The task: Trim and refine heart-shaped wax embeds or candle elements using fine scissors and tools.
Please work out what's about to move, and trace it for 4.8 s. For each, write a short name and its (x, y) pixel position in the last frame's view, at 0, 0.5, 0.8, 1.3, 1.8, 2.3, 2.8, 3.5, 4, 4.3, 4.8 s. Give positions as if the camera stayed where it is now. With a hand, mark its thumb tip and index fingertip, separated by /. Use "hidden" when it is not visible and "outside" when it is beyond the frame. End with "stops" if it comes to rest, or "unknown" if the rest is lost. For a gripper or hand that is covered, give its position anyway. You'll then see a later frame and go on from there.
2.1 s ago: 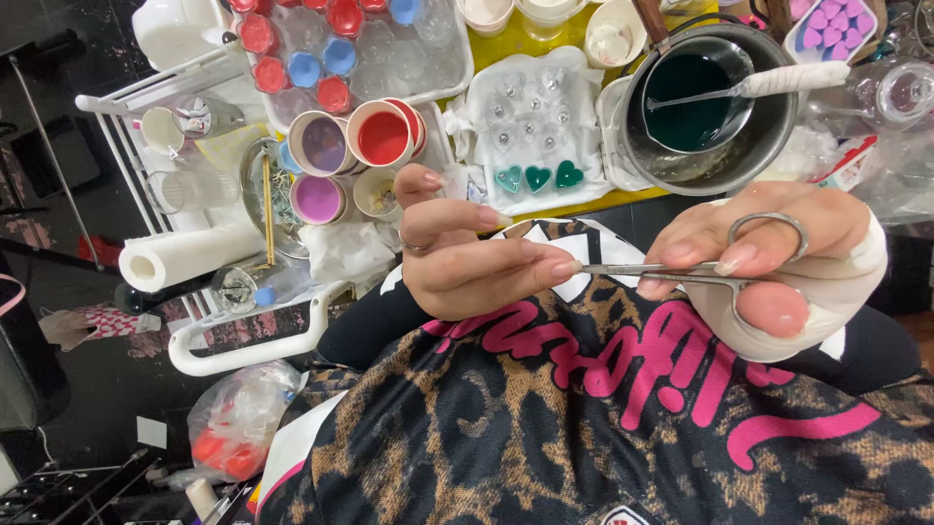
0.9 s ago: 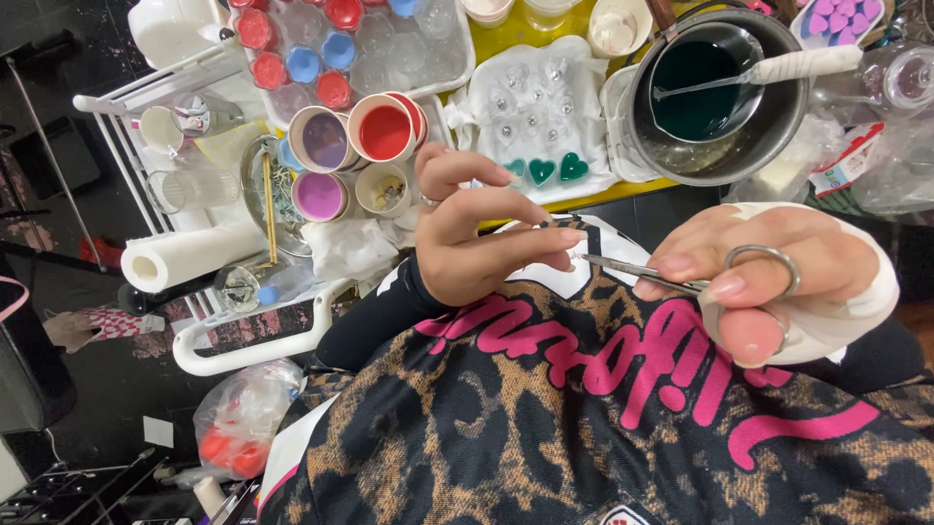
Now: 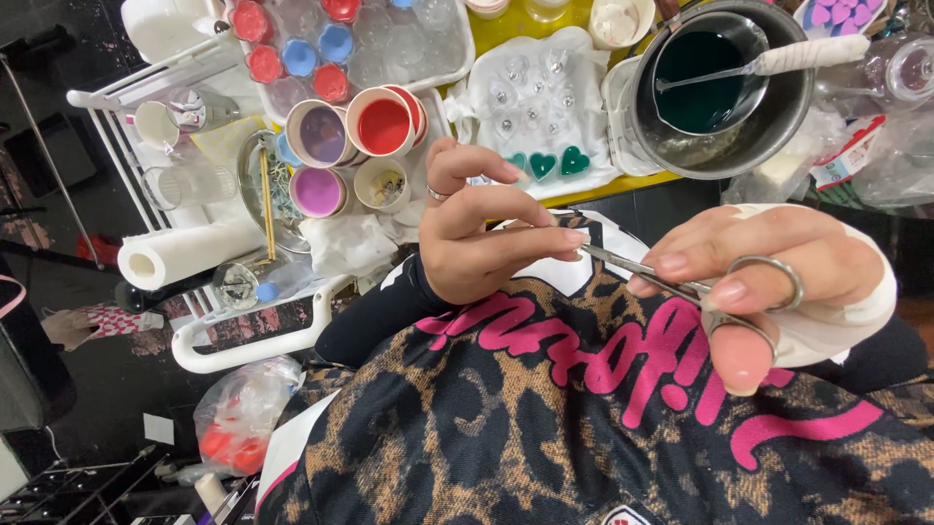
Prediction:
small steel scissors: (674, 284) (673, 285) (673, 284) (672, 294) (662, 231) (592, 169) (581, 145) (568, 147) (582, 153) (604, 153) (625, 196)
teal heart with silver charms: (515, 162) (515, 162) (515, 162) (515, 162) (515, 162) (515, 162) (515, 162) (515, 162) (557, 121) (563, 101) hidden
left hand: (574, 260)/(578, 237) (576, 259)/(579, 240) (581, 259)/(584, 239) (580, 257)/(586, 238) (581, 221)/(586, 199) (532, 203)/(534, 186) (514, 201)/(515, 186) (537, 177)/(528, 140) (542, 172)/(532, 142) (544, 173)/(531, 139) (550, 208)/(534, 151)
right hand: (746, 385)/(722, 284) (743, 378)/(715, 285) (741, 373)/(719, 288) (723, 389)/(712, 298) (693, 275)/(690, 227) (583, 178)/(589, 166) (573, 147)/(582, 137) (563, 152)/(569, 143) (573, 156)/(580, 149) (617, 162)/(619, 148) (642, 248)/(651, 186)

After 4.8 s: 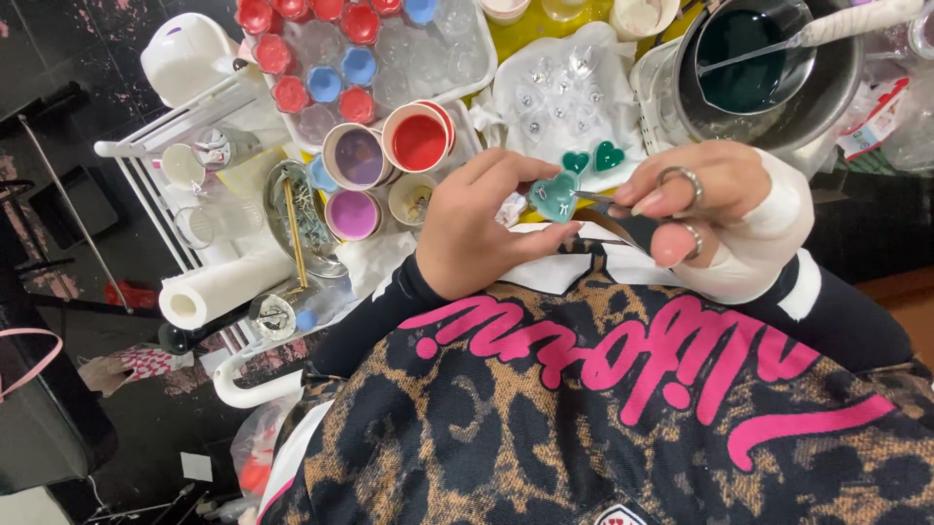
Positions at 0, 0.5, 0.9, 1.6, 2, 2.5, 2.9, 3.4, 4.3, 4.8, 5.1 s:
small steel scissors: (642, 213) (630, 235) (630, 236) (628, 234) (626, 237) (640, 248) (653, 248) (641, 244) (643, 244) (657, 248) (731, 227)
teal heart with silver charms: (555, 197) (560, 210) (561, 210) (563, 210) (562, 210) (560, 212) (561, 215) (566, 218) (570, 218) (570, 216) (563, 204)
left hand: (571, 224)/(551, 173) (576, 237)/(557, 185) (577, 238)/(558, 187) (580, 240)/(561, 187) (580, 240)/(561, 187) (579, 240)/(560, 186) (580, 242)/(562, 191) (580, 244)/(565, 191) (583, 246)/(565, 193) (584, 245)/(567, 191) (575, 233)/(557, 180)
right hand: (663, 263)/(668, 200) (636, 278)/(642, 223) (635, 275)/(647, 222) (625, 285)/(649, 216) (624, 295)/(648, 218) (634, 311)/(654, 233) (670, 308)/(679, 247) (660, 309)/(668, 248) (658, 303)/(667, 244) (673, 312)/(675, 253) (771, 290)/(764, 233)

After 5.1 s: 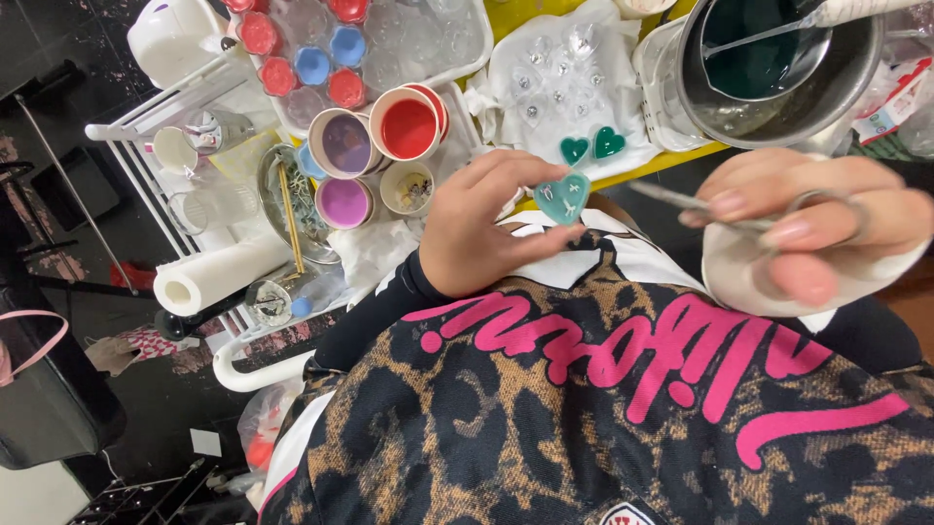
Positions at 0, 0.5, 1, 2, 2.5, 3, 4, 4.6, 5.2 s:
small steel scissors: (737, 222) (809, 174) (795, 163) (771, 147) (777, 156) (735, 152) (709, 218) (669, 229) (693, 243)
teal heart with silver charms: (562, 198) (529, 170) (517, 158) hidden hidden (538, 170) stops
paper cup of small charms: (407, 188) (407, 188) (407, 188) (407, 188) (407, 188) (407, 188) (545, 221) (612, 241) (611, 245)
left hand: (575, 227)/(557, 173) (536, 190)/(525, 158) (526, 179)/(512, 153) (544, 189)/(529, 151) (549, 185)/(529, 154) (453, 207)/(412, 201) (563, 235)/(501, 196) (609, 254)/(566, 214) (613, 260)/(566, 223)
right hand: (778, 287)/(772, 227) (902, 215)/(876, 160) (870, 201)/(844, 152) (824, 171)/(825, 141) (835, 175)/(828, 147) (789, 167)/(785, 141) (791, 264)/(757, 186) (685, 278)/(697, 227) (714, 300)/(722, 233)

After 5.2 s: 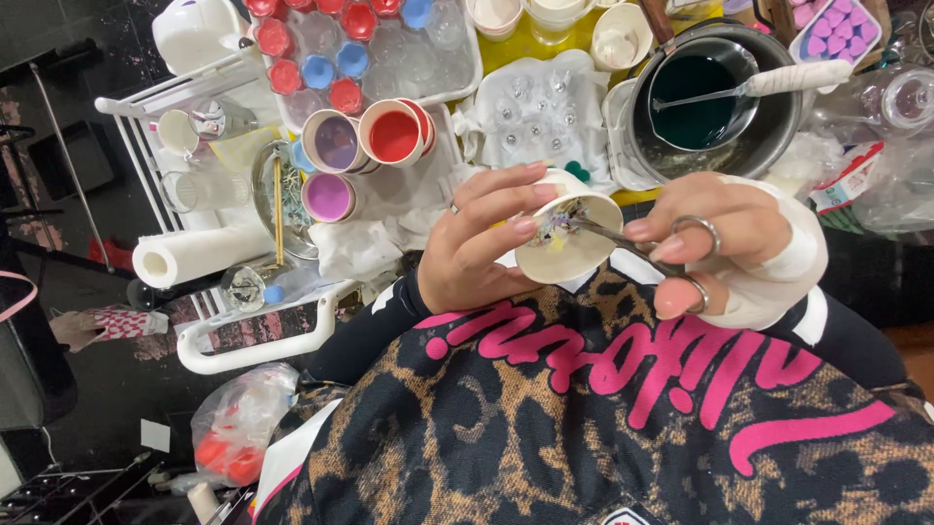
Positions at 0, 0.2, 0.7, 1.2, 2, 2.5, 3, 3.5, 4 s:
small steel scissors: (645, 252) (597, 269) (593, 265) (596, 265) (667, 156) (641, 147) (652, 181) (627, 222) (631, 281)
paper cup of small charms: (568, 235) (566, 235) (565, 230) (567, 230) (514, 190) (386, 188) (400, 182) stops
tiny gold charm: hidden hidden hidden hidden (578, 192) (564, 198) (558, 224) (540, 235) (554, 245)
left hand: (573, 267)/(531, 219) (568, 273)/(527, 218) (565, 273)/(527, 212) (566, 268)/(529, 210) (524, 226)/(485, 161) (418, 194)/(354, 186) (422, 205)/(351, 182) (515, 224)/(534, 210) (546, 244)/(562, 239)
right hand: (659, 308)/(671, 246) (617, 323)/(628, 273) (605, 310)/(619, 265) (608, 315)/(619, 266) (752, 145)/(733, 134) (726, 121)/(692, 129) (739, 177)/(697, 157) (692, 249)/(677, 196) (666, 359)/(667, 275)

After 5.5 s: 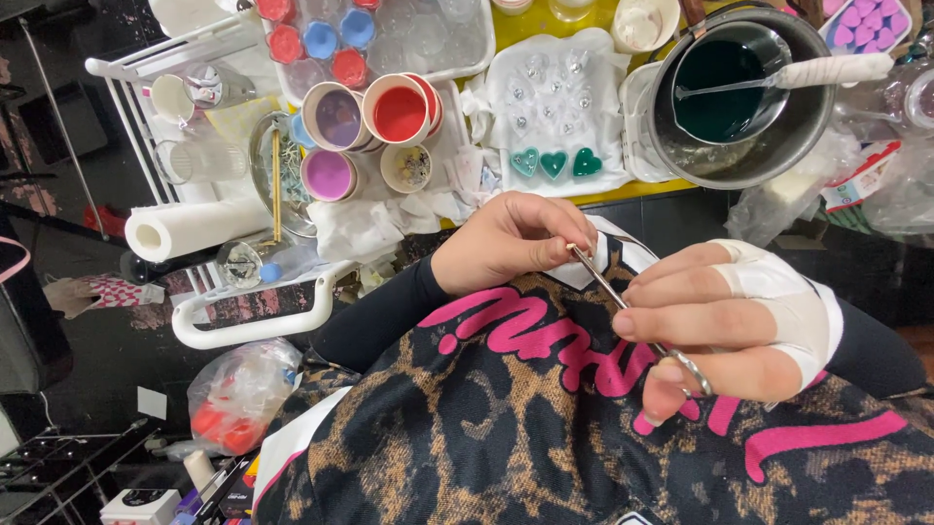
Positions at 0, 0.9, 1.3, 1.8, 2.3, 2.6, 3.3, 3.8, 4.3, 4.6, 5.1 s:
small steel scissors: (635, 315) (645, 315) (752, 184) (751, 195) (739, 191) (681, 191) (651, 223) (655, 212) (647, 213) stops
teal wax heart: (553, 163) (553, 163) (553, 163) (553, 163) (553, 164) (566, 185) (592, 214) (601, 219) stops
tiny gold charm: (571, 246) (583, 246) (634, 194) (645, 203) (639, 200) (603, 197) (603, 208) (606, 214) stops
left hand: (567, 252)/(580, 251) (572, 255)/(593, 244) (559, 192)/(559, 157) (545, 188)/(541, 146) (545, 187)/(544, 155) (554, 212)/(553, 168) (586, 242)/(578, 183) (589, 244)/(587, 191) (589, 247)/(585, 192) stops
right hand: (641, 410)/(679, 359) (640, 389)/(680, 347) (793, 271)/(789, 232) (852, 212)/(809, 208) (841, 200)/(802, 192) (750, 194)/(745, 174) (639, 246)/(676, 209) (649, 222)/(680, 198) (643, 225)/(674, 201) stops

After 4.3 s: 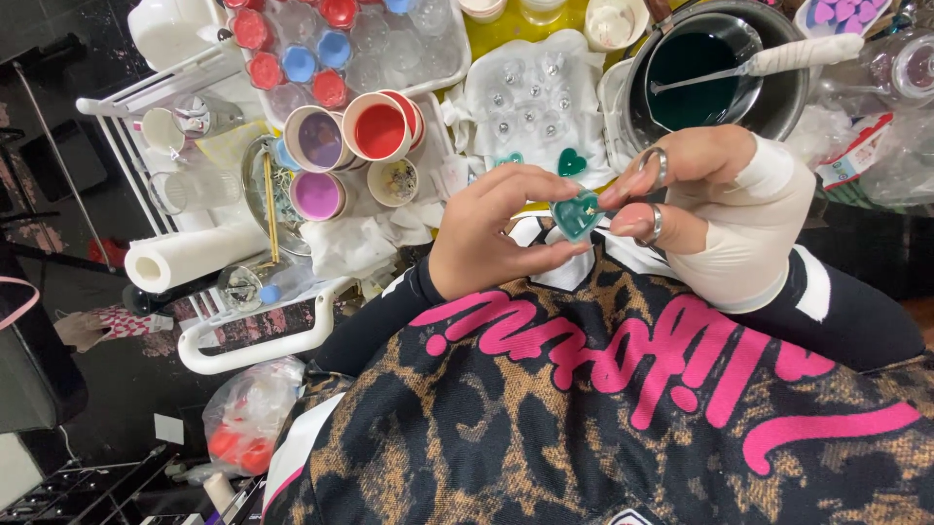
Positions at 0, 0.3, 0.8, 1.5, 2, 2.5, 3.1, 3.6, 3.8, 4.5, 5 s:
small steel scissors: (630, 206) (628, 206) (627, 208) (630, 212) (630, 216) (628, 217) (635, 217) (709, 230) (705, 234) (663, 231) (662, 232)
right hand: (628, 217)/(656, 192) (627, 219)/(652, 193) (626, 219)/(652, 194) (628, 228)/(651, 196) (623, 235)/(648, 201) (622, 240)/(643, 193) (626, 236)/(649, 185) (748, 265)/(743, 218) (761, 280)/(745, 236) (679, 264)/(674, 244) (672, 263)/(672, 244)

